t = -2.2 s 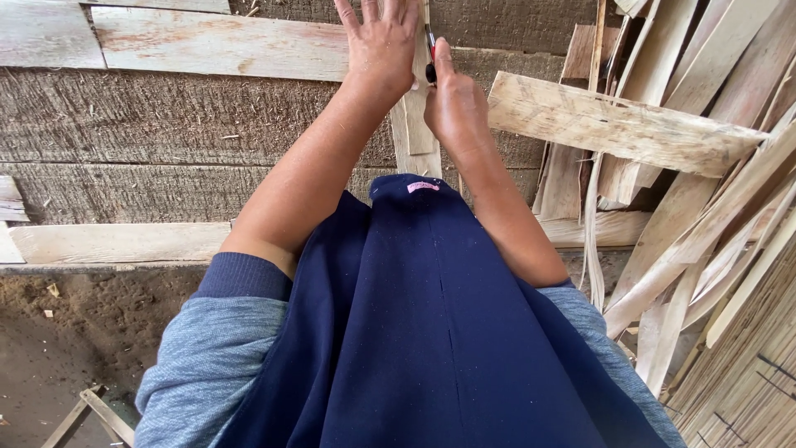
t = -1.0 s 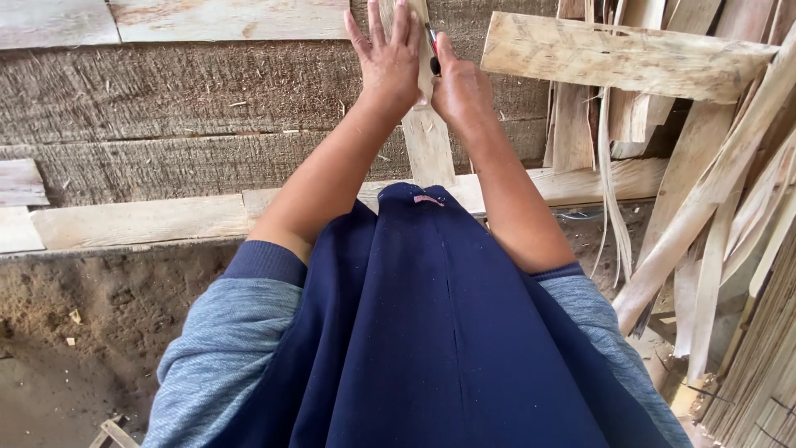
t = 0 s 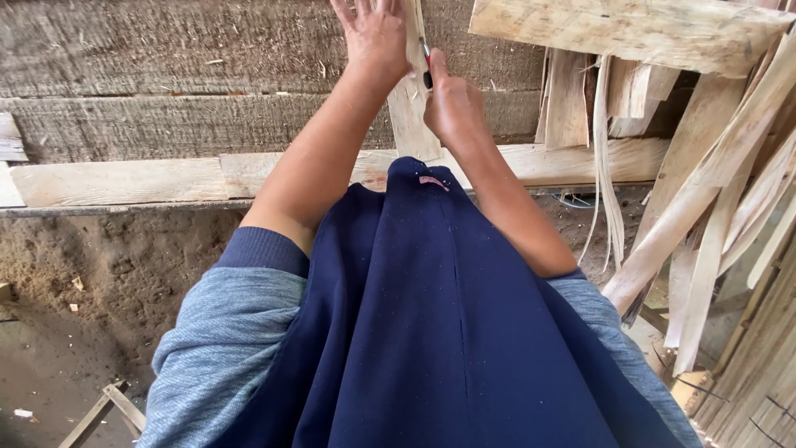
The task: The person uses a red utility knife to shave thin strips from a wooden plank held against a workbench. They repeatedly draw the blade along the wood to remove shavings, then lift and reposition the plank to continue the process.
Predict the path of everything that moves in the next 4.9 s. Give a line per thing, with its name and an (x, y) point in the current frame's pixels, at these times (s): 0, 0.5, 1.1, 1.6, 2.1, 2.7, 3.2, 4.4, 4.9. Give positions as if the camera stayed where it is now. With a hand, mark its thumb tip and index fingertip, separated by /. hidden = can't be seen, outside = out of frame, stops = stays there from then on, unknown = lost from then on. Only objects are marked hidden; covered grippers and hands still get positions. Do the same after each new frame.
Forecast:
red utility knife: (427, 65) (430, 84) (432, 88) (437, 76) (434, 47) (444, 44) (454, 50) (435, 86) (434, 94)
wide wood veneer plank: (405, 100) (408, 107) (412, 111) (412, 85) (416, 75) (416, 68) (401, 12) outside outside
narrow pale wooden slat: (412, 31) (414, 35) (410, 13) (409, 17) outside (421, 4) (437, 2) outside outside
left hand: (418, 77)/outside (413, 75)/outside (413, 42)/outside (386, 24)/(378, 1) (419, 5)/outside (415, 24)/(406, 36) (423, 89)/(423, 101) (419, 65)/(412, 5) (421, 72)/(413, 4)
right hand: (441, 98)/(438, 54) (436, 114)/(441, 68) (437, 117)/(442, 74) (439, 97)/(449, 58) (434, 73)/(448, 26) (448, 81)/(453, 29) (426, 70)/(451, 68) (416, 117)/(444, 84) (418, 126)/(444, 80)

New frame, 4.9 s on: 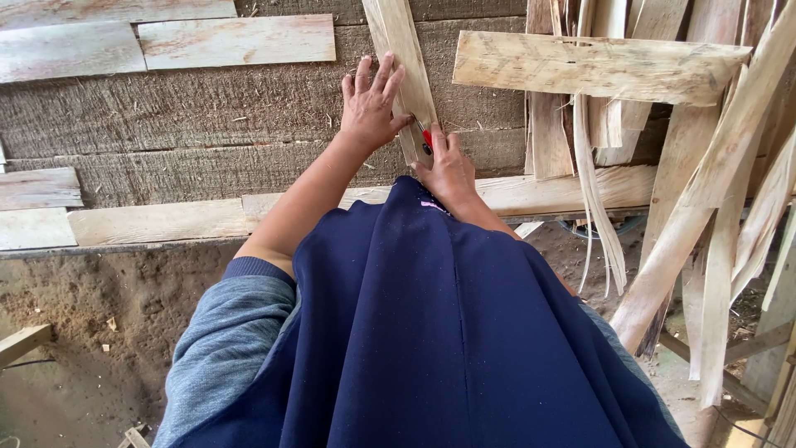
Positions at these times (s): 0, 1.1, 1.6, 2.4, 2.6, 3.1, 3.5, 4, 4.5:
red utility knife: (427, 137) (449, 143) (434, 143) (434, 142) (440, 139) (434, 139) (434, 138) (427, 73) (423, 65)
wide wood veneer plank: (377, 37) (402, 137) (404, 138) (406, 138) (407, 139) (406, 138) (406, 136) (375, 32) (371, 24)
narrow pale wooden slat: (404, 50) (414, 84) (413, 83) (415, 84) (416, 84) (415, 85) (416, 85) (405, 53) (398, 38)
right hand: (414, 164)/(435, 124) (436, 165)/(444, 153) (419, 168)/(440, 148) (421, 168)/(440, 146) (425, 163)/(443, 136) (419, 164)/(441, 139) (420, 163)/(439, 142) (427, 100)/(440, 58) (421, 87)/(433, 56)

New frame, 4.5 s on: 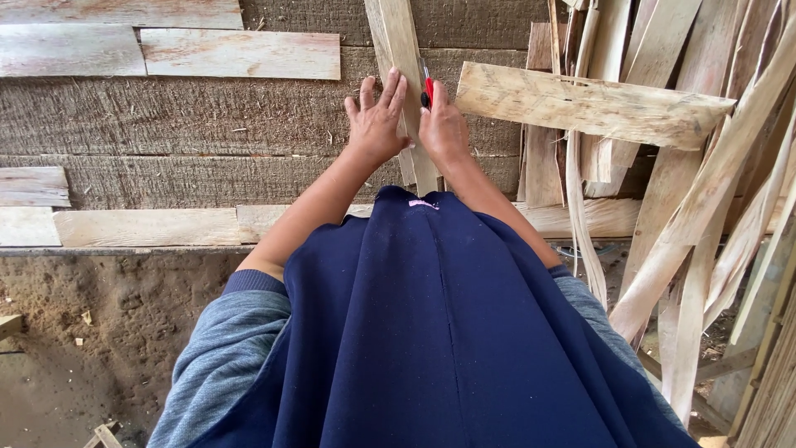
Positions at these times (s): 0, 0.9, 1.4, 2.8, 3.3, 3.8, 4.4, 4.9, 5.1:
red utility knife: (428, 90) (416, 95) (417, 97) (431, 153) (425, 90) (422, 92) (424, 101) (429, 123) (431, 135)
wide wood veneer plank: (379, 47) (374, 50) (376, 51) (406, 160) (375, 52) (373, 53) (374, 61) (377, 66) (376, 69)
narrow pale wooden slat: (405, 62) (399, 60) (400, 63) (414, 111) (405, 73) (403, 75) (405, 85) (411, 98) (411, 102)
right hand: (424, 111)/(438, 82) (415, 115)/(420, 83) (414, 115)/(421, 84) (416, 174)/(439, 161) (429, 114)/(438, 82) (425, 117)/(434, 89) (426, 123)/(434, 108) (442, 150)/(440, 130) (449, 165)/(445, 136)

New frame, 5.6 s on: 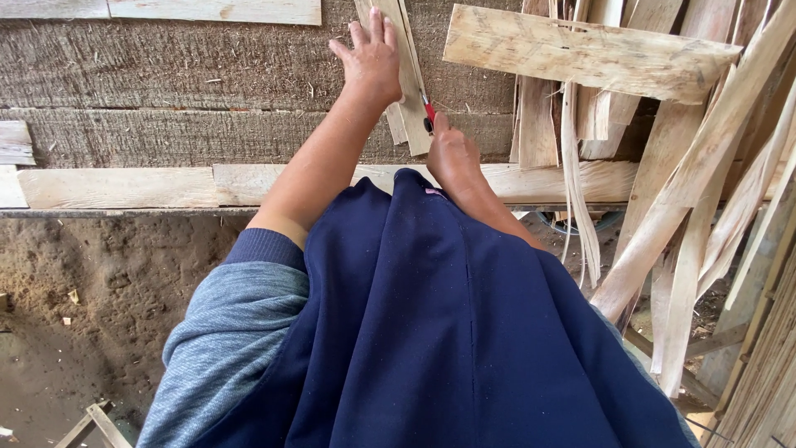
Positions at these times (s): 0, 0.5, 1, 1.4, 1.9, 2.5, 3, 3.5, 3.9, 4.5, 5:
red utility knife: (429, 112) (435, 142) (451, 128) (431, 110) (424, 100) (434, 105) (377, 85) (241, 83) (156, 114) (143, 106) (146, 96)
wide wood veneer plank: (393, 118) (393, 118) (393, 117) (360, 21) (384, 38) (388, 50) (315, 45) (152, 58) (47, 82) (62, 97) (58, 94)
narrow pale wooden slat: (403, 55) (407, 69) (402, 61) (391, 39) (457, 14) stops
left hand: (405, 101)/(387, 16) (408, 103)/(388, 18) (406, 103)/(389, 19) (398, 86)/(373, 35) (383, 81)/(369, 35) (371, 55)/(354, 29) (328, 76)/(313, 65) (198, 89)/(183, 87) (120, 101)/(122, 101) outside outside
right hand: (448, 147)/(440, 128) (430, 181)/(446, 157) (450, 150)/(459, 135) (419, 131)/(442, 119) (412, 131)/(434, 105) (419, 125)/(426, 114) (375, 108)/(385, 68) (238, 97)/(253, 88) (169, 141)/(150, 80) (150, 131)/(145, 76) (150, 122)/(147, 65)

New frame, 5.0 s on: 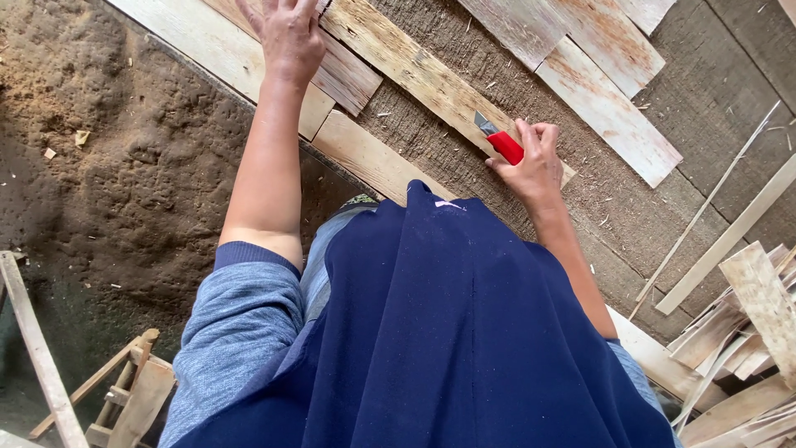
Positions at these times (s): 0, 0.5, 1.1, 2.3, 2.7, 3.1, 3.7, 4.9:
red utility knife: (500, 142) (501, 139) (500, 136) (501, 138) (512, 146) (509, 148) (541, 139) (591, 179)
wide wood veneer plank: (435, 87) (437, 84) (442, 86) (447, 90) (445, 86) (446, 86) (438, 88) (452, 106)
left hand: (307, 19)/outside (327, 10)/outside (417, 83)/(412, 43) (442, 98)/(431, 54) (459, 115)/(463, 74) (459, 119)/(464, 79) (457, 118)/(463, 79) (524, 157)/(550, 147)
right hand: (486, 162)/(524, 123) (489, 163)/(525, 119) (489, 161)/(524, 115) (492, 157)/(520, 115) (500, 163)/(539, 123) (499, 164)/(534, 126) (536, 159)/(552, 129) (582, 199)/(601, 187)

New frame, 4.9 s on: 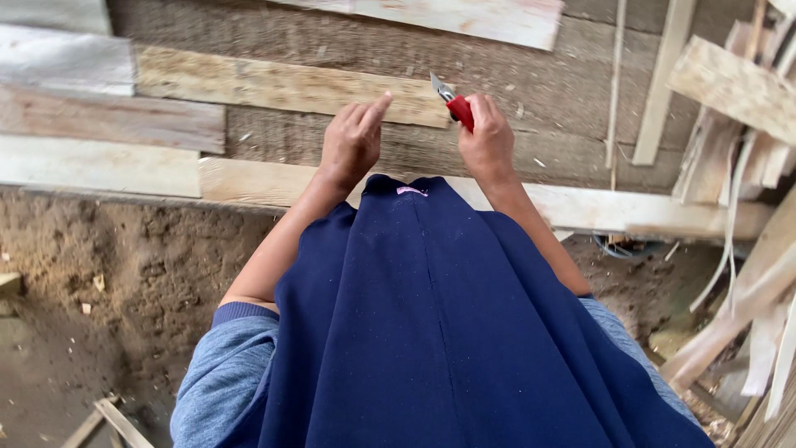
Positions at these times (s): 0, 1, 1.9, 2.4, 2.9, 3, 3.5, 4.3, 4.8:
red utility knife: (455, 105) (711, 153) (675, 162) (620, 137) (655, 141) (661, 139) (735, 146) (675, 144) (711, 145)
narrow pale wooden slat: (668, 56) (668, 56) (668, 56) (645, 78) (655, 73) (653, 76) (732, 80) (752, 99) (740, 94)
wide speckled wood veneer plank: (744, 90) (759, 125) (620, 133) (585, 106) (599, 96) (598, 95) (612, 89) (638, 86) (632, 93)
long thin wood sliver: (617, 68) (617, 68) (617, 68) (655, 73) (690, 77) (688, 74) (699, 100) (765, 86) (765, 86)
left hand: (378, 118)/(391, 97) (613, 136)/(611, 135) (612, 65)/(591, 81) (566, 74)/(555, 51) (586, 42)/(589, 37) (571, 53)/(586, 22) (594, 137)/(619, 100) (595, 124)/(674, 88) (621, 88)/(618, 83)
right hand: (461, 127)/(466, 108) (675, 146)/(687, 146) (650, 172)/(638, 167) (619, 152)/(623, 155) (634, 155)/(662, 147) (648, 154)/(661, 150) (722, 160)/(736, 153) (670, 155)/(676, 153) (692, 154)/(719, 153)

